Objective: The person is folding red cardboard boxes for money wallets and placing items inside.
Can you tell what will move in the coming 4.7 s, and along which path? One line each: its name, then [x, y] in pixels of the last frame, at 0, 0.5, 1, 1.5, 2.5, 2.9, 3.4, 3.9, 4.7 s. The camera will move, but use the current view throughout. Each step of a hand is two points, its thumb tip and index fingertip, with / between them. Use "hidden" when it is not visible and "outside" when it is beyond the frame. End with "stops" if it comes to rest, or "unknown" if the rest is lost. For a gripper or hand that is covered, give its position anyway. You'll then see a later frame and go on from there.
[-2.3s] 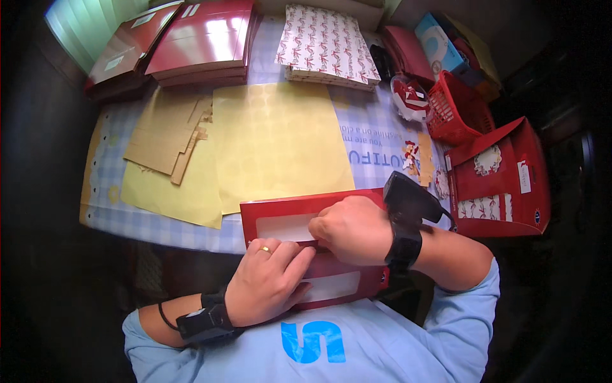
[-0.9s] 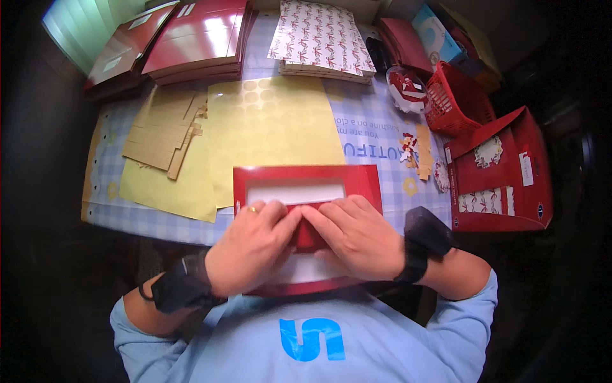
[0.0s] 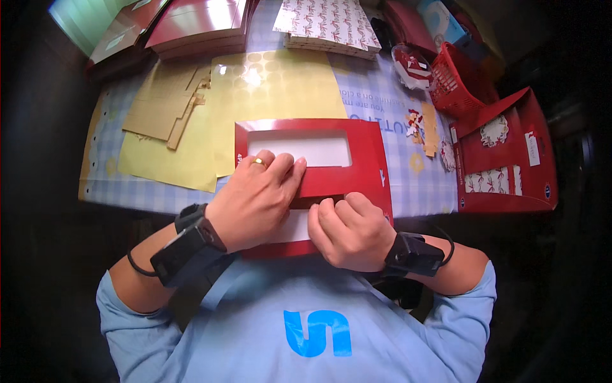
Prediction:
red cardboard box with two windows: [314, 187] [314, 185] [309, 178] stops
left hand: [281, 198]/[299, 162] [279, 185]/[296, 152] [286, 192]/[295, 153] [283, 192]/[291, 157] [280, 210]/[285, 158] unknown
right hand: [329, 221]/[323, 205] [323, 209]/[329, 203] [336, 220]/[332, 205] [335, 207]/[332, 195] [328, 183]/[313, 145] unknown

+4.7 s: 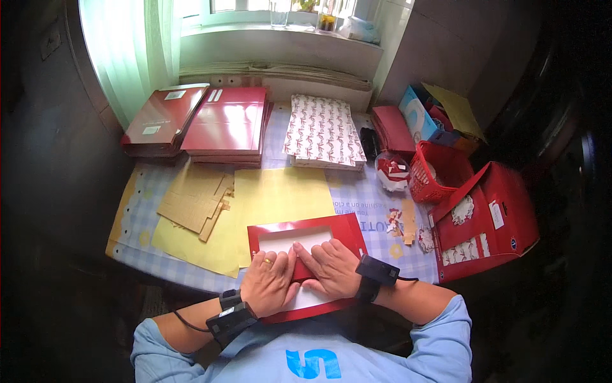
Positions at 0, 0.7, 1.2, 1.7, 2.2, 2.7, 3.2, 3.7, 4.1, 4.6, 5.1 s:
red cardboard box with two windows: [308, 268] [303, 251] stops
white card with red bow pattern: [323, 128] [323, 128] [323, 128] [321, 127] [324, 126] [297, 229] [291, 266] [296, 222] [276, 237] [290, 247] [308, 238]
left hand: [295, 287]/[290, 252] [284, 263]/[293, 234] [272, 246]/[279, 226] [266, 196]/[269, 183] [251, 161]/[253, 121] [273, 200]/[286, 203] [276, 232]/[298, 232] [218, 222]/[293, 199] [248, 263]/[276, 195] [258, 219]/[283, 211] [274, 226]/[288, 225]
right hand: [305, 282]/[299, 243] [314, 254]/[308, 224] [346, 166]/[348, 151] [347, 162]/[347, 159] [414, 135]/[410, 137] [395, 221]/[386, 213] [330, 262]/[330, 254] [345, 214]/[347, 215] [286, 293]/[291, 254] [316, 269]/[307, 262] [329, 255]/[313, 249]

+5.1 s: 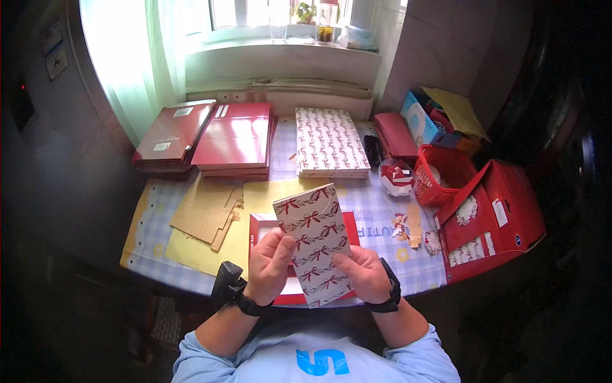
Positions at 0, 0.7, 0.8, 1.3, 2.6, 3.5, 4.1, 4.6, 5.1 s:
white card with red bow pattern: [316, 245] [339, 268] [339, 267] [325, 265] [262, 193] [263, 193] [250, 181] [303, 193] [312, 210]
white card with red bow pattern: [330, 139] [330, 139] [330, 139] [330, 139] [330, 139] [326, 130] [366, 180] [316, 260] [312, 273]
left hand: [281, 234]/[295, 233] [323, 276]/[325, 276] [323, 274]/[323, 277] [304, 249]/[305, 220] [260, 203]/[263, 181] [262, 201]/[265, 181] [240, 186]/[256, 178] [287, 225]/[301, 225] [279, 236]/[302, 242]
right hand: [335, 261]/[320, 256] [366, 220]/[345, 229] [366, 222]/[347, 223] [338, 262]/[336, 232] [348, 171]/[349, 157] [353, 152]/[354, 153] [442, 129]/[435, 135] [361, 219]/[362, 213] [335, 259]/[345, 241]

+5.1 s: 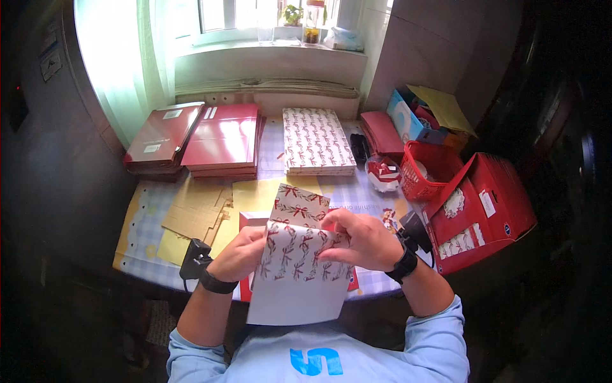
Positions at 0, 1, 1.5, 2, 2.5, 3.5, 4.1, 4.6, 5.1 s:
white card with red bow pattern: [300, 207] [260, 192] [264, 183] [285, 206] [290, 190] hidden hidden hidden [291, 227]
white card with red bow pattern: [302, 268] [292, 229] [300, 242] [303, 218] [299, 231] [315, 249] [317, 213] [327, 213] [311, 238]
left hand: [269, 233]/[292, 238] [284, 234]/[298, 228] [269, 212]/[285, 217] [302, 243]/[269, 203] [289, 233]/[286, 223] [302, 216]/[307, 218] [303, 224]/[310, 226] [314, 245]/[316, 252] [315, 266]/[315, 217]
right hand: [324, 254]/[334, 237] [314, 252]/[323, 216] [316, 256]/[312, 253] [330, 250]/[329, 222] [324, 231]/[329, 233] [334, 204]/[330, 210] [337, 227]/[324, 228] [345, 223]/[330, 228] [338, 237]/[311, 244]

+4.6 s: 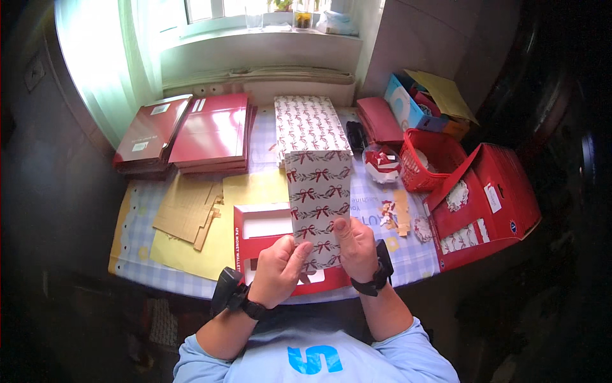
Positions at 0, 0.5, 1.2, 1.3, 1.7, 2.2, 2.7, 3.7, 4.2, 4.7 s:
white card with red bow pattern: hidden [282, 224] [289, 220] [286, 218] [279, 200] [258, 191] stops
white card with red bow pattern: [320, 209] [304, 237] [305, 226] [301, 224] [291, 207] [269, 192] stops
left hand: [307, 243]/[310, 250] [308, 269]/[308, 212] [310, 249]/[287, 204] [310, 250]/[286, 203] [298, 227]/[280, 179] [278, 204]/[258, 172] [275, 205]/[257, 170] stops
right hand: [341, 218]/[325, 223] [333, 234]/[305, 241] [317, 270]/[319, 238] [315, 268]/[318, 234] [303, 249]/[314, 202] [390, 148]/[390, 128] [389, 142]/[388, 132] [392, 130]/[388, 125] [386, 142]/[387, 139] [385, 142]/[388, 142]

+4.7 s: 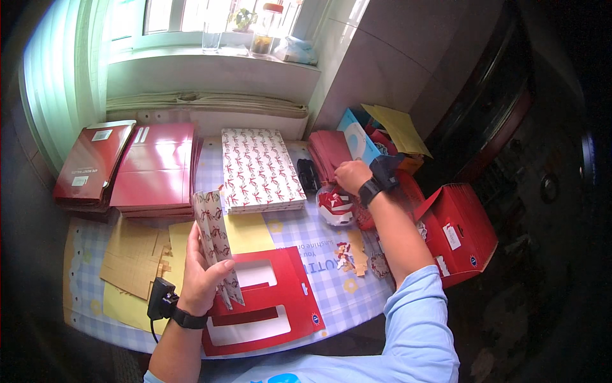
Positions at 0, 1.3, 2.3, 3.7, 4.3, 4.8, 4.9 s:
white card with red bow pattern: [208, 241] [207, 242] [215, 231] hidden hidden hidden hidden
white card with red bow pattern: [218, 245] [218, 246] [235, 241] [329, 262] [357, 280] [327, 298] [309, 300]
red envelopes: [331, 151] [327, 144] [302, 145] [339, 229] [362, 265] [328, 244] [307, 247]
left hand: [232, 262]/[207, 218] [232, 259]/[206, 217] [247, 246]/[216, 224] [317, 284]/[309, 254] [341, 295]/[337, 278] [314, 289]/[307, 262] [293, 291]/[279, 259]
right hand: [336, 178]/[339, 178] [361, 147]/[361, 145] [364, 214]/[364, 209] [346, 281]/[346, 254] [352, 294]/[352, 279] [333, 305]/[326, 284] [316, 306]/[308, 285]

